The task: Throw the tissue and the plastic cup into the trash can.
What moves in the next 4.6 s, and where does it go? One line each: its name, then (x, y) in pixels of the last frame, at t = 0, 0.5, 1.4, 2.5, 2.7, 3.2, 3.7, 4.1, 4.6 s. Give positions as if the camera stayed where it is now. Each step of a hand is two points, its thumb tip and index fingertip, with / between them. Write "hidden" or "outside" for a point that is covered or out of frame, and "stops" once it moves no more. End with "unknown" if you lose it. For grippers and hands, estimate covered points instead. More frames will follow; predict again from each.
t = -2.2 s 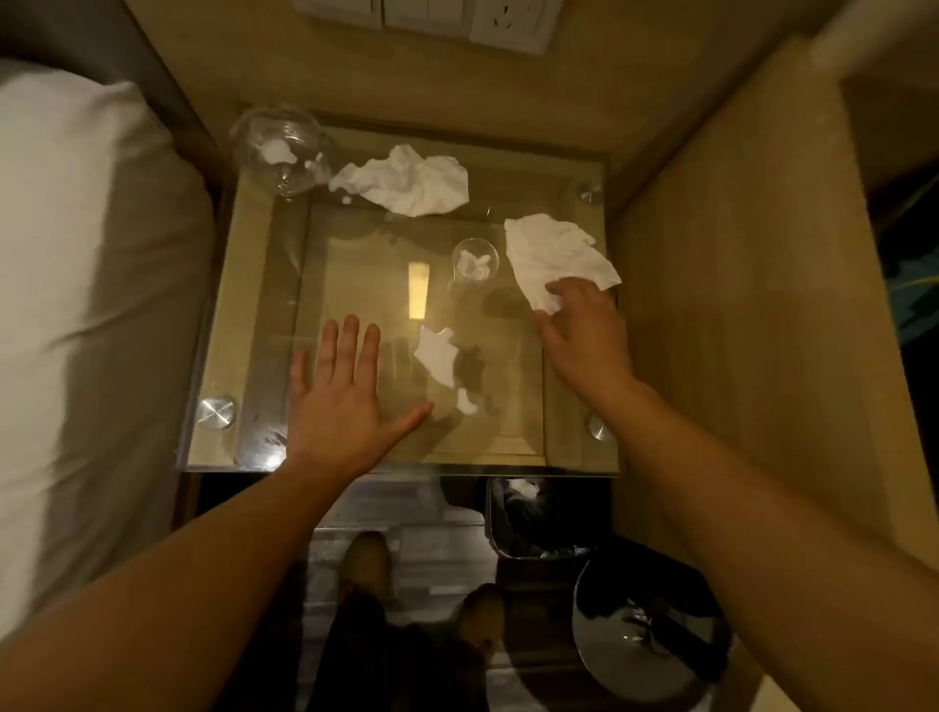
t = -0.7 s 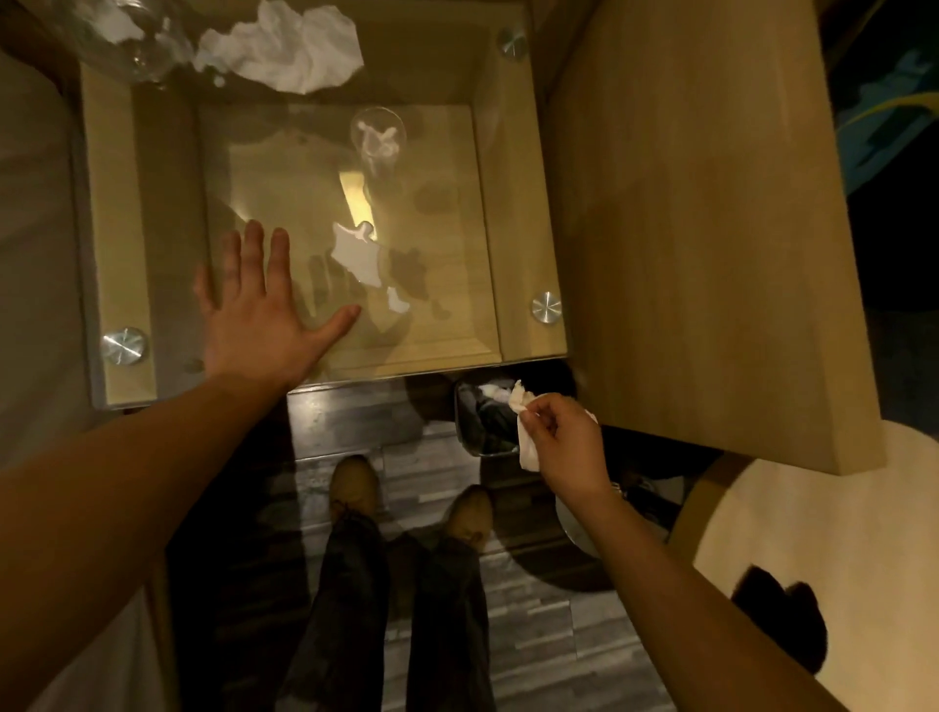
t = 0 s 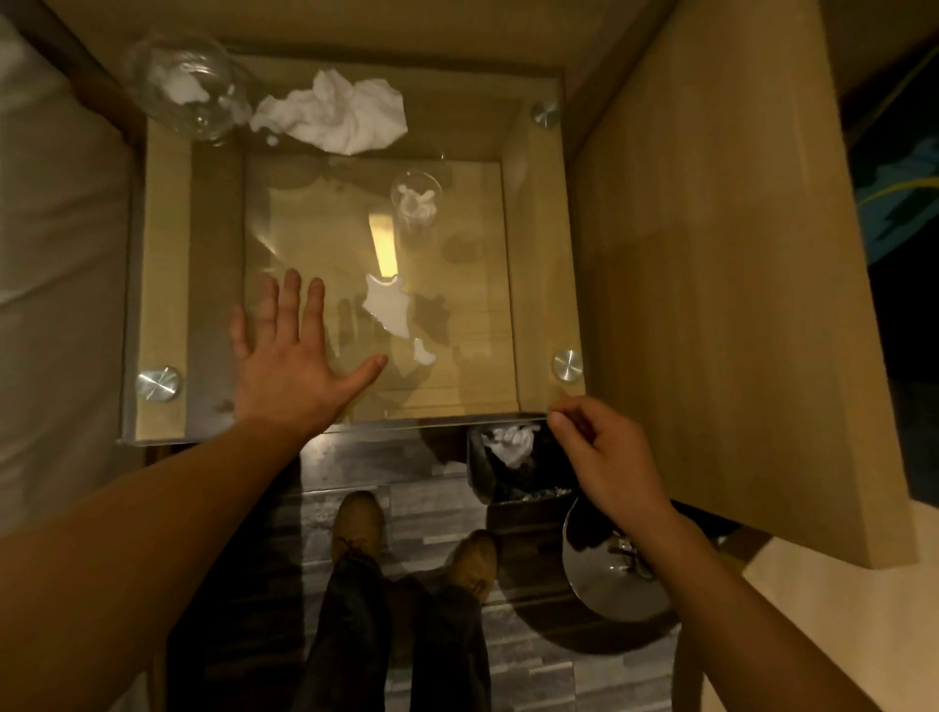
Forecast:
clear plastic cup: (417, 201) (417, 201) (534, 354) hidden hidden hidden hidden hidden hidden
left hand: (381, 349)/(309, 275) (378, 344)/(308, 275) (379, 345)/(307, 274) (380, 346)/(307, 274) (379, 346)/(308, 273) (378, 346)/(307, 272) (354, 195)/(302, 149) (365, 141)/(356, 102) (343, 139)/(344, 141)
right hand: (553, 417)/(544, 411) (403, 224)/(439, 161) (508, 370)/(539, 315) (559, 430)/(577, 404) (517, 352)/(545, 308) (451, 276)/(484, 223) stops

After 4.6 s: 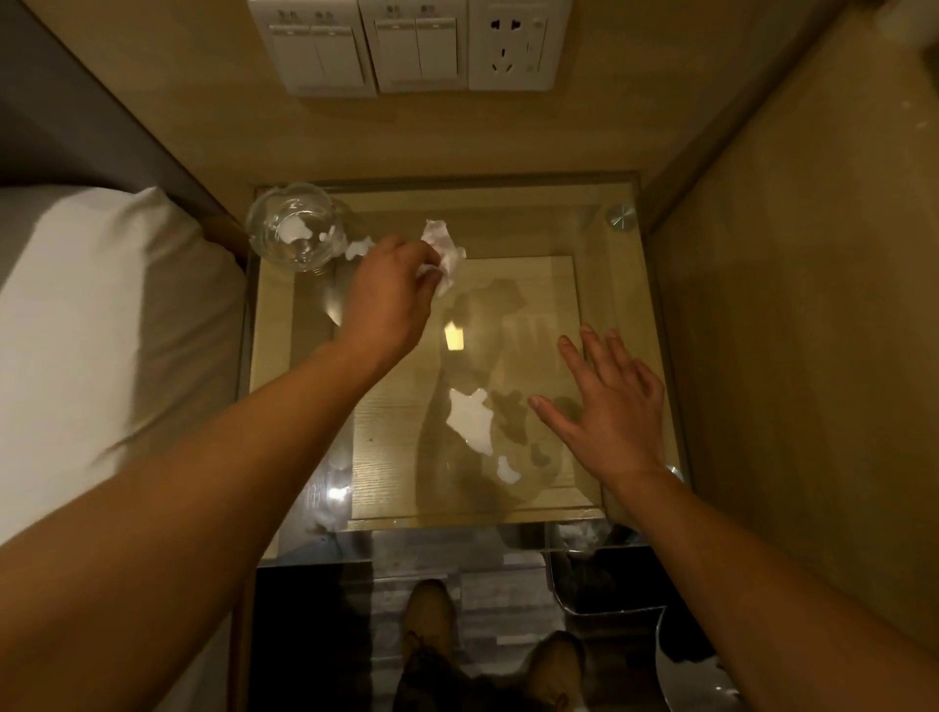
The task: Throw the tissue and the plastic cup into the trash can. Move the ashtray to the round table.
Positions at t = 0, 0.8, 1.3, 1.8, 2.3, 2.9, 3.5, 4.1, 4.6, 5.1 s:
crumpled white tissue: (439, 255) (603, 580) (597, 534) (583, 532) stops
glass ashtray: (298, 228) (298, 228) (298, 228) (298, 228) (298, 228) (298, 228) (299, 228) (305, 178) outside hidden
left hand: (432, 272)/(432, 272) (628, 642)/(629, 634) (635, 596)/(610, 561) (563, 627)/(572, 653) (214, 312)/(219, 322) (255, 232)/(252, 257) (265, 238)/(267, 262) (244, 198)/(206, 204) outside unknown
right hand: (537, 394)/(567, 340) (683, 496)/(683, 450) (798, 676)/(782, 647) (723, 612)/(712, 580) (418, 295)/(429, 284) (337, 197)/(337, 204) (339, 221)/(321, 214) (384, 190)/(374, 196) outside unknown

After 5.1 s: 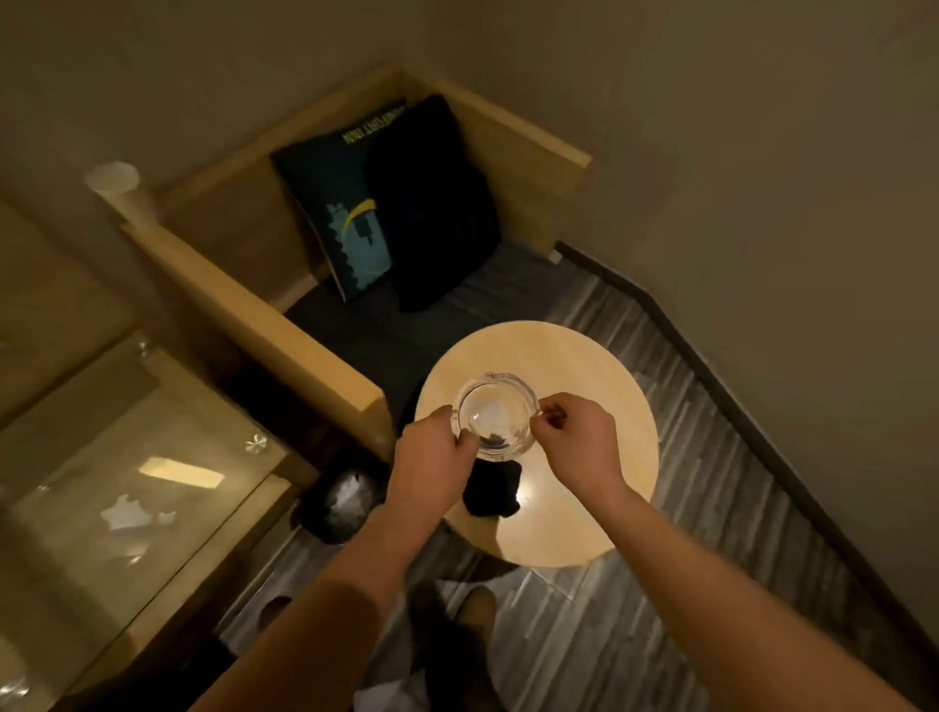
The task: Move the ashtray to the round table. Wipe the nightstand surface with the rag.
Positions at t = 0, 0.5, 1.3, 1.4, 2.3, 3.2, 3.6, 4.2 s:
glass ashtray: (496, 415) (568, 437) (550, 435) (550, 434) (547, 434) hidden hidden hidden
black rag: (493, 487) (493, 487) (493, 487) (493, 487) (493, 481) (118, 511) outside outside
left hand: (463, 429)/(456, 436) (543, 438)/(536, 441) (526, 432)/(520, 431) (529, 431)/(517, 425) (473, 475)/(467, 470) (82, 533)/(83, 533) outside outside
right hand: (540, 422)/(534, 420) (601, 448)/(596, 450) (579, 446)/(574, 452) (578, 444)/(576, 450) (506, 488)/(512, 492) (144, 498)/(153, 499) outside outside

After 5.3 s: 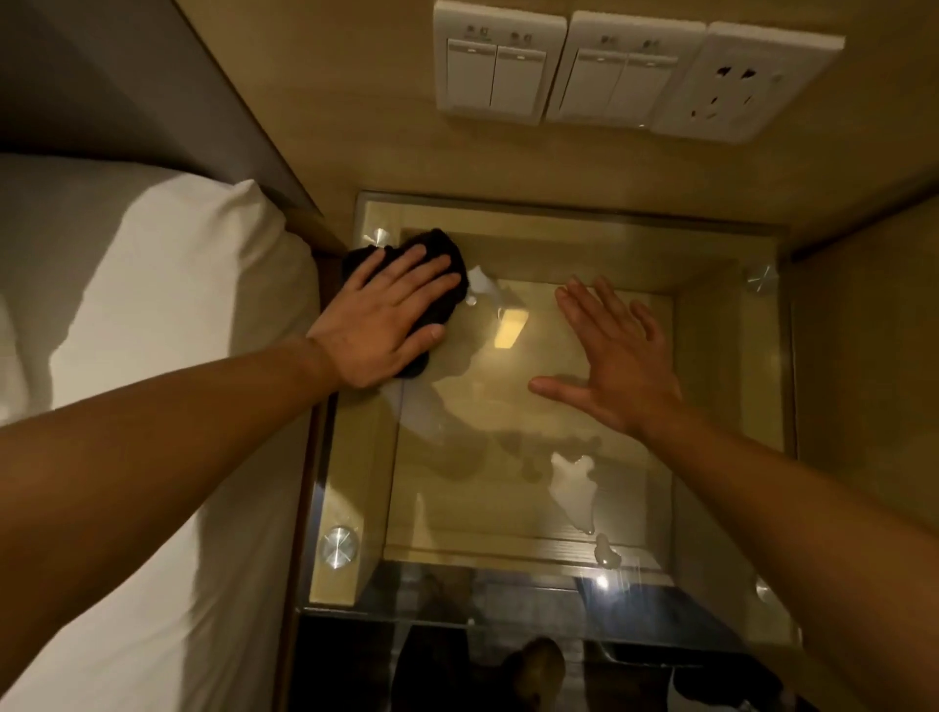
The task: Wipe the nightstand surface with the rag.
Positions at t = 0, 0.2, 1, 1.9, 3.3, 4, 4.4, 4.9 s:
black rag: (411, 294) (407, 346) (390, 527) (493, 576) (499, 245) (503, 328) (519, 388) (524, 481)
left hand: (437, 323)/(448, 273) (435, 378)/(445, 323) (427, 572)/(430, 501) (469, 548)/(488, 504) (418, 394)/(405, 344) stops
right hand: (533, 376)/(564, 286) (532, 377)/(564, 287) (533, 380)/(565, 294) (509, 518)/(481, 487) (491, 263)/(465, 232) (496, 356)/(464, 328) (508, 428)/(476, 391) (512, 522)/(482, 478)

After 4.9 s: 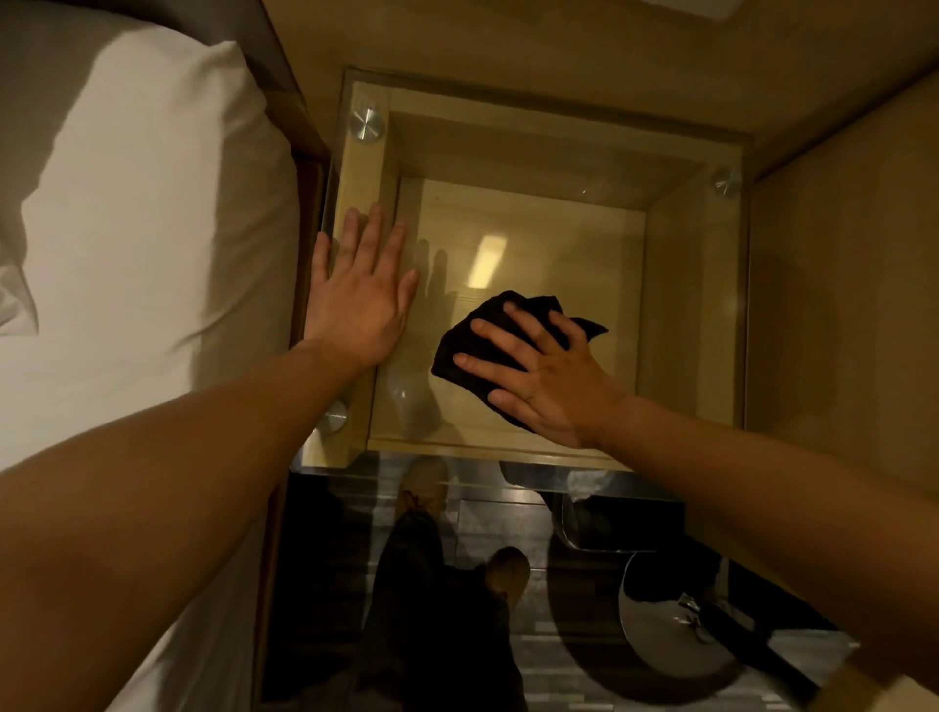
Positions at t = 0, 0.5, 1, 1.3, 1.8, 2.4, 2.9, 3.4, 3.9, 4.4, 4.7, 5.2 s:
black rag: (508, 354) (491, 441) (525, 468) (656, 251) (600, 139) (602, 213) (604, 345) (591, 441) (590, 537) (740, 214) (687, 159) (683, 232)
left hand: (411, 269)/(395, 220) (412, 270)/(395, 220) (491, 341)/(476, 287) (511, 339)/(496, 284) (504, 346)/(490, 290) (505, 345)/(493, 291) (512, 338)/(496, 285) (512, 339)/(497, 285) (526, 336)/(510, 281) (613, 310)/(601, 258) stops
right hand: (496, 387)/(468, 351) (477, 483)/(448, 444) (550, 463)/(516, 432) (666, 258)/(656, 209) (592, 146)/(574, 111) (585, 232)/(559, 198) (586, 368)/(558, 331) (573, 481)/(544, 439) (624, 543)/(565, 526) (759, 217)/(741, 180) (684, 166)/(673, 126) (679, 252)/(661, 216)

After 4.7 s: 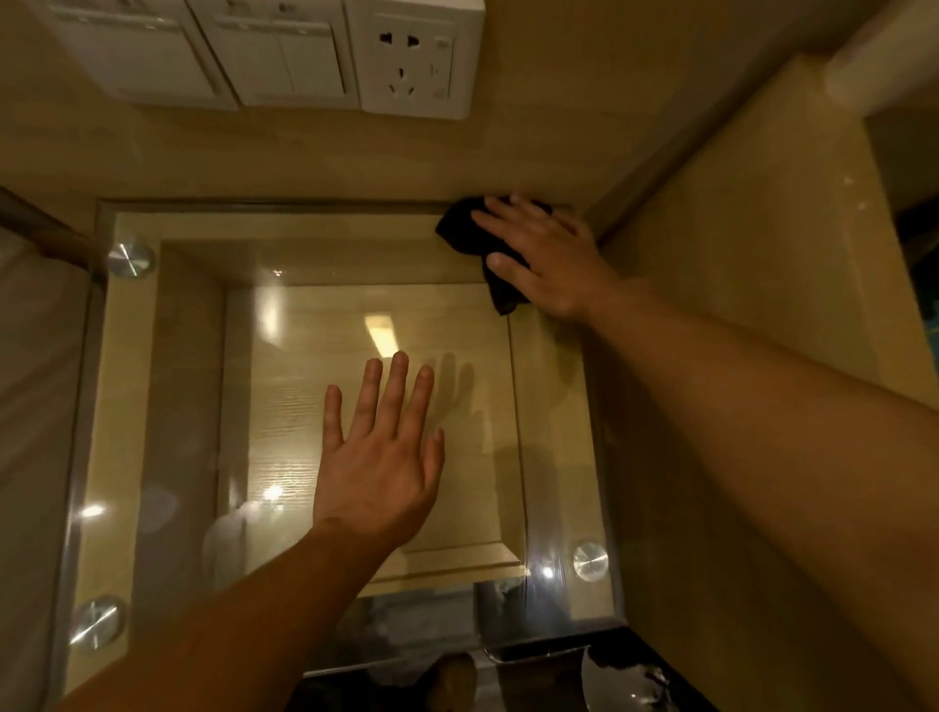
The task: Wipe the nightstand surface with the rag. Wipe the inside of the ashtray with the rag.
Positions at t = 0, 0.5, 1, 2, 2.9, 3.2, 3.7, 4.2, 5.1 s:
black rag: (496, 245) (504, 324) (529, 496) (606, 283) (566, 395) (577, 514) (600, 682) outside outside
left hand: (433, 427)/(418, 367) (433, 429)/(417, 368) (435, 430)/(419, 370) (437, 425)/(420, 366) (435, 429)/(420, 368) (436, 432)/(421, 371) (466, 459)/(442, 389) outside outside
right hand: (492, 255)/(476, 214) (502, 348)/(481, 308) (527, 531)/(498, 482) (635, 287)/(609, 260) (575, 417)/(556, 382) (588, 542)/(568, 500) (638, 696)/(610, 654) outside outside

